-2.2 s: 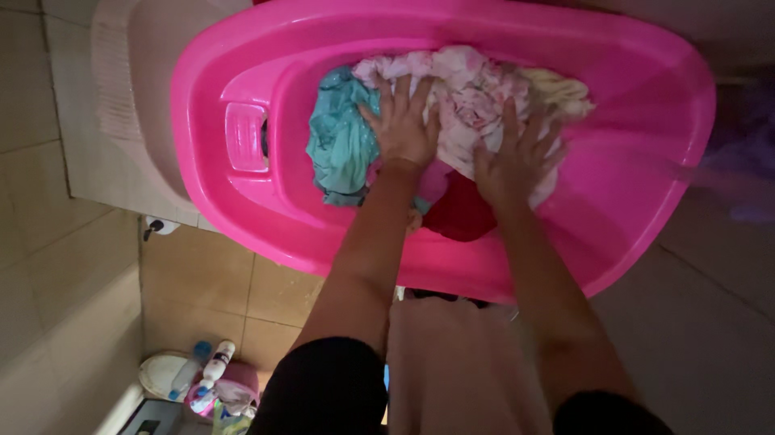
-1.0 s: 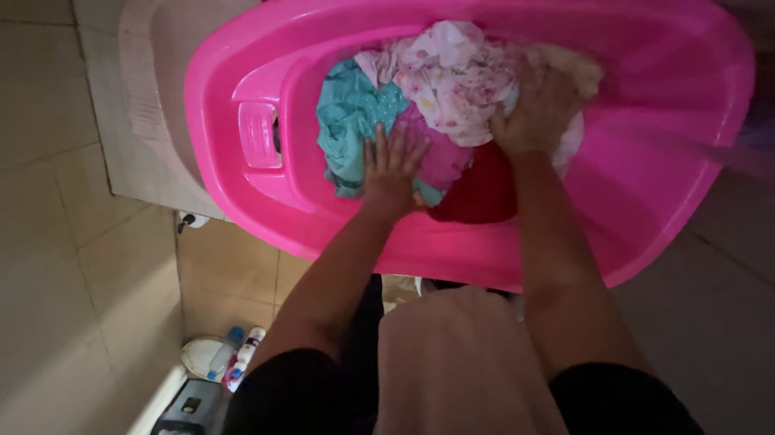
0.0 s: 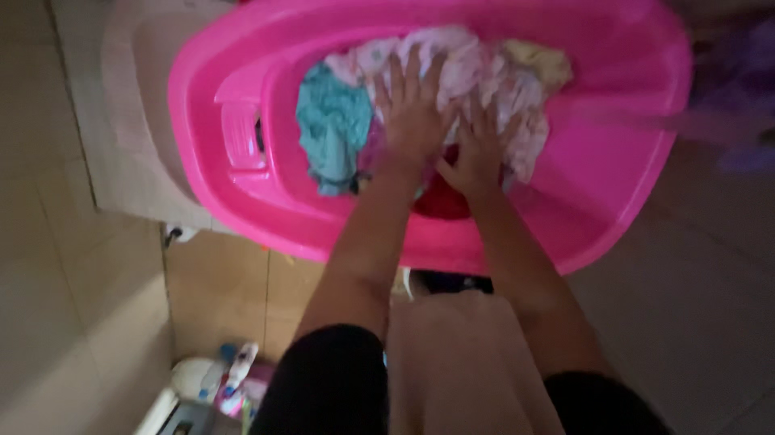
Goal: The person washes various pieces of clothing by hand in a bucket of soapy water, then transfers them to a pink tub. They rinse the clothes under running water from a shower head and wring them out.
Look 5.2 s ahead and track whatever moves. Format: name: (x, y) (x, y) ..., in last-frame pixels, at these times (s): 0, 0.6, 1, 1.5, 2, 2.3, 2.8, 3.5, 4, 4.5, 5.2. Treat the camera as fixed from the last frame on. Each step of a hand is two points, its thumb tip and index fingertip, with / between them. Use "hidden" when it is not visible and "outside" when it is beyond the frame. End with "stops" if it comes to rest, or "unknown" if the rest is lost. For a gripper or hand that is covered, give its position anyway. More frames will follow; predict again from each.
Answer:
left hand: (460, 105)/(440, 55) (458, 103)/(438, 60) (459, 102)/(439, 61) (458, 104)/(437, 61) (457, 102)/(438, 59) (455, 107)/(437, 61) (459, 102)/(438, 57) (458, 102)/(438, 58) (453, 108)/(428, 63) (504, 139)/(499, 114) (609, 114)/(620, 95)
right hand: (434, 153)/(460, 107) (660, 50)/(583, 52) (634, 63)/(553, 81) (607, 67)/(544, 67) (620, 86)/(595, 66) (589, 90)/(576, 81) (577, 73)/(546, 73) (586, 94)/(571, 83) (632, 96)/(597, 81) (616, 97)/(582, 92) outside

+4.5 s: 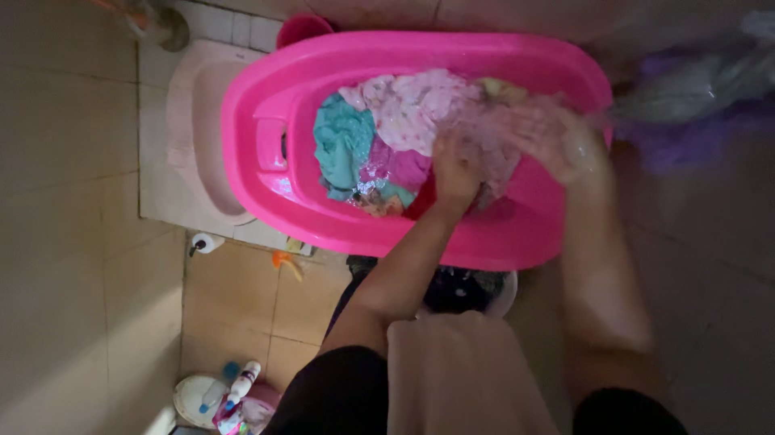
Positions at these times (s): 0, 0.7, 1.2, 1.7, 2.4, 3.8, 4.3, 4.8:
pink plastic tub of clothes: (418, 150) (418, 150) (418, 150) (416, 149) (408, 152) (208, 170) (211, 178) (211, 178)
round cream basin of soapy water: hidden hidden hidden hidden hidden (246, 214) (362, 156) (399, 153)
left hand: (474, 143)/(468, 123) (547, 116)/(559, 106) (509, 146)/(514, 138) (377, 242)/(356, 254) (358, 242)/(362, 235) (251, 248)/(259, 240) (295, 226)/(284, 224) (410, 223)/(404, 190)
right hand: (556, 107)/(535, 107) outside outside (505, 86)/(556, 62) (476, 69)/(491, 53) (147, 151)/(105, 138) (405, 150)/(410, 129) (442, 185)/(470, 178)

